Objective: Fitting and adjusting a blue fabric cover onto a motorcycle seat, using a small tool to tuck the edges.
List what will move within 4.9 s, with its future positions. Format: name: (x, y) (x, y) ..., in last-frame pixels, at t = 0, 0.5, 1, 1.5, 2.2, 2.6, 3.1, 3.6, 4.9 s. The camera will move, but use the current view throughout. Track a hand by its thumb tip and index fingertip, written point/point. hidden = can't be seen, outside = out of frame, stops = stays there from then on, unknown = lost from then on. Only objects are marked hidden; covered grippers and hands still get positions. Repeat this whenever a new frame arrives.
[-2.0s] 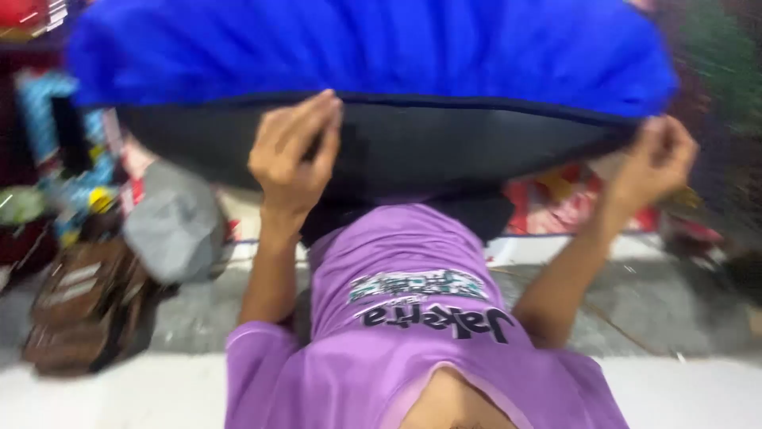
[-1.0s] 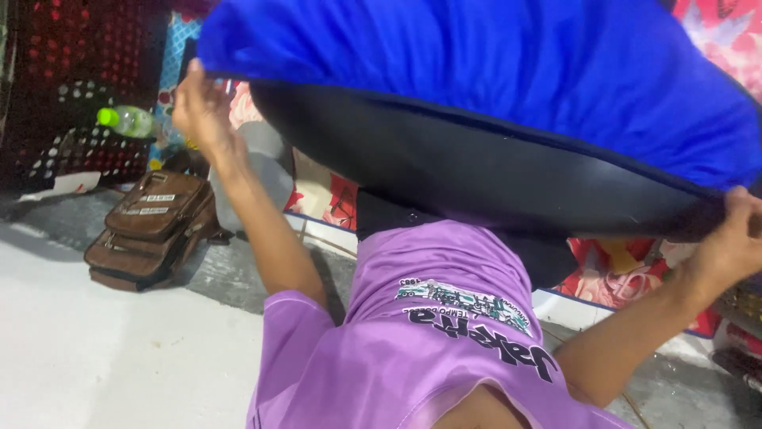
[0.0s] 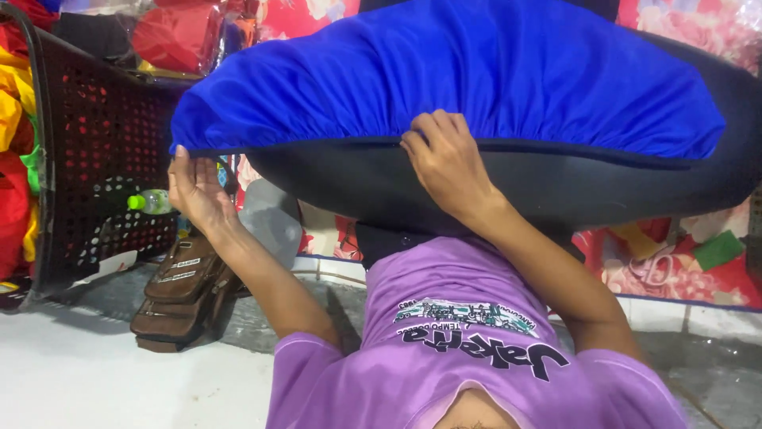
blue fabric seat cover: (450, 77) (423, 85) (415, 87) (409, 81) (439, 88) (540, 84) (532, 69) (540, 87) (542, 73)
left hand: (178, 148)/(185, 157) (136, 139)/(134, 149) (128, 126)/(126, 137) (128, 123)/(122, 133) (131, 68)/(112, 102) unknown
right hand: (402, 139)/(409, 140) (404, 133)/(411, 141) (382, 152)/(393, 140) (361, 136)/(364, 133) (367, 141)/(370, 142) (408, 171)/(403, 156) (663, 152)/(747, 123) (686, 132)/(713, 128) (717, 146)/(758, 136)

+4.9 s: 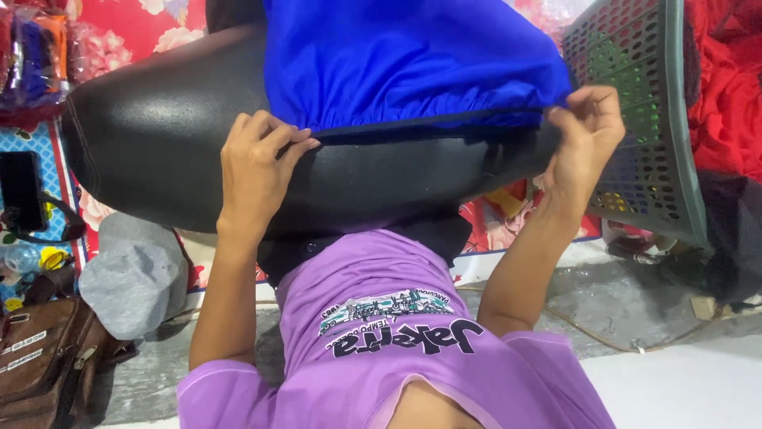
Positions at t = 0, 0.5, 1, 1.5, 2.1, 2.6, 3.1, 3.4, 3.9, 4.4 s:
blue fabric seat cover: (411, 62) (409, 71) (411, 65) (412, 53) (419, 58) (405, 79) (406, 77) (410, 77) (419, 73) (403, 75)
left hand: (313, 137)/(301, 136) (316, 140)/(309, 134) (447, 103)/(454, 105) (459, 108)/(465, 108) (327, 120)/(326, 123) (308, 139)/(314, 131) (306, 140)/(305, 137) (440, 149)/(438, 133) (486, 105)/(485, 118) (478, 115)/(476, 117)
right hand: (551, 115)/(575, 104) (538, 122)/(561, 110) (554, 105)/(576, 100) (551, 118)/(573, 106) (544, 117)/(568, 114) (535, 116)/(555, 112) (541, 121)/(562, 114) (567, 111)/(589, 113) (577, 112)/(596, 114) (541, 115)/(559, 110)

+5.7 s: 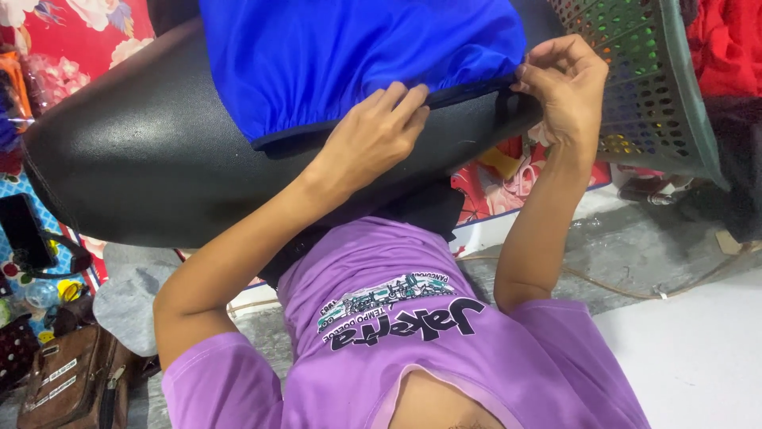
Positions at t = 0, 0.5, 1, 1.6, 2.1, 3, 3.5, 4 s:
left hand: (410, 106)/(412, 114) (413, 106)/(414, 115) (405, 113)/(404, 103) (404, 101)/(407, 103) (405, 99)/(404, 107) (405, 100)/(400, 107) (405, 102)/(406, 103) (391, 111)/(403, 107)
right hand: (517, 69)/(535, 57) (526, 67)/(542, 54) (525, 67)/(545, 53) (523, 72)/(533, 55) (489, 87)/(488, 71) (505, 77)/(508, 88) (512, 83)/(507, 81) (515, 74)/(528, 66)

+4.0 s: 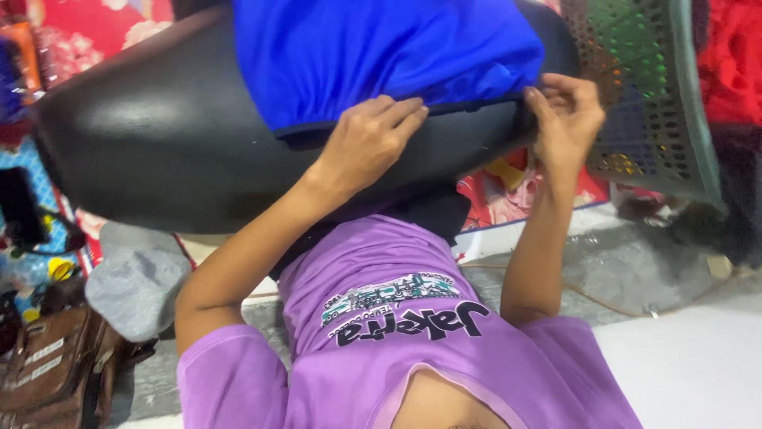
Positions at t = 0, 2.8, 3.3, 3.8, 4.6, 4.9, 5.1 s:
blue fabric seat cover: (381, 54) (372, 31) (353, 52) (319, 98) (304, 116) (299, 116) (297, 117)
right hand: (529, 90)/(542, 84) (536, 78)/(540, 73) (503, 148)/(515, 149) (394, 228)/(420, 197) (383, 277)/(379, 248) (379, 233)/(375, 169) (365, 254)/(355, 222)

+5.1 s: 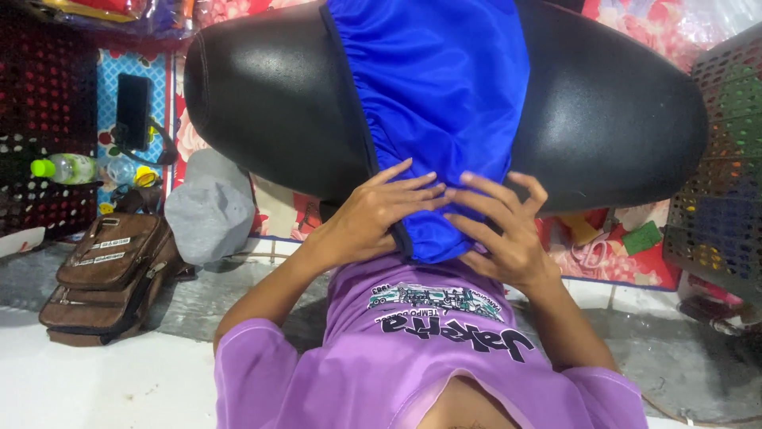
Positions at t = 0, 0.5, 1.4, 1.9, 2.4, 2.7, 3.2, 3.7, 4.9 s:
blue fabric seat cover: (431, 107) (438, 107) (439, 79) (440, 89) (433, 83) (431, 74) (429, 73) (428, 73) (429, 92)
left hand: (435, 226)/(444, 205) (413, 177)/(404, 168) (420, 123)/(404, 123) (413, 128)/(406, 126) (414, 94)/(392, 96) (410, 98)/(387, 100) (439, 140)/(432, 97) (444, 158)/(417, 80) (376, 149)/(403, 141)
right hand: (446, 251)/(444, 219) (458, 149)/(468, 157) (457, 92)/(472, 123) (469, 175)/(493, 163) (471, 118)/(477, 104) (402, 156)/(418, 81) (403, 172)/(403, 101) (402, 177)/(415, 98) (475, 173)/(452, 153)

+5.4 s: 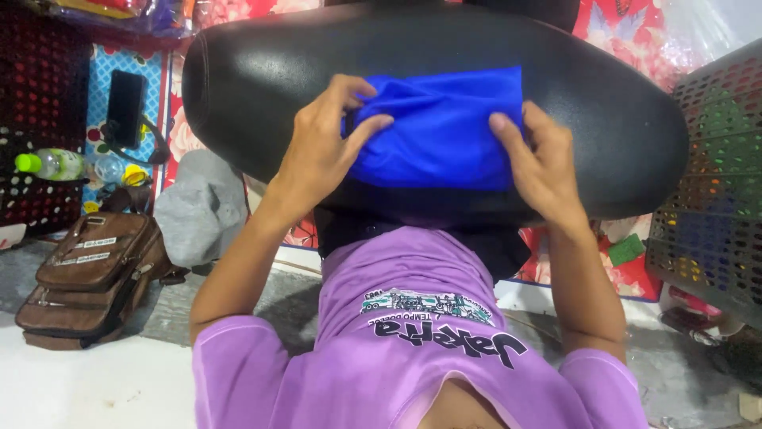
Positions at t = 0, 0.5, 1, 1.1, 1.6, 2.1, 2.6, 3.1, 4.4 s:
blue fabric seat cover: (438, 129) (444, 121) (439, 124) (435, 122) (434, 121) (434, 124) (435, 123) (433, 121) (460, 113)
left hand: (390, 122)/(374, 101) (402, 93)/(385, 100) (393, 88)/(373, 92) (392, 86)/(374, 91) (383, 79)/(373, 78) (469, 164)/(468, 94) (465, 161)/(463, 100) (462, 163)/(459, 103) (462, 147)/(448, 85)
right hand: (498, 121)/(496, 131) (505, 90)/(511, 121) (502, 79)/(508, 99) (498, 79)/(506, 96) (497, 76)/(505, 96) (497, 75)/(507, 92) (499, 72)/(510, 92) (493, 115)/(504, 110) (489, 169)/(529, 151)

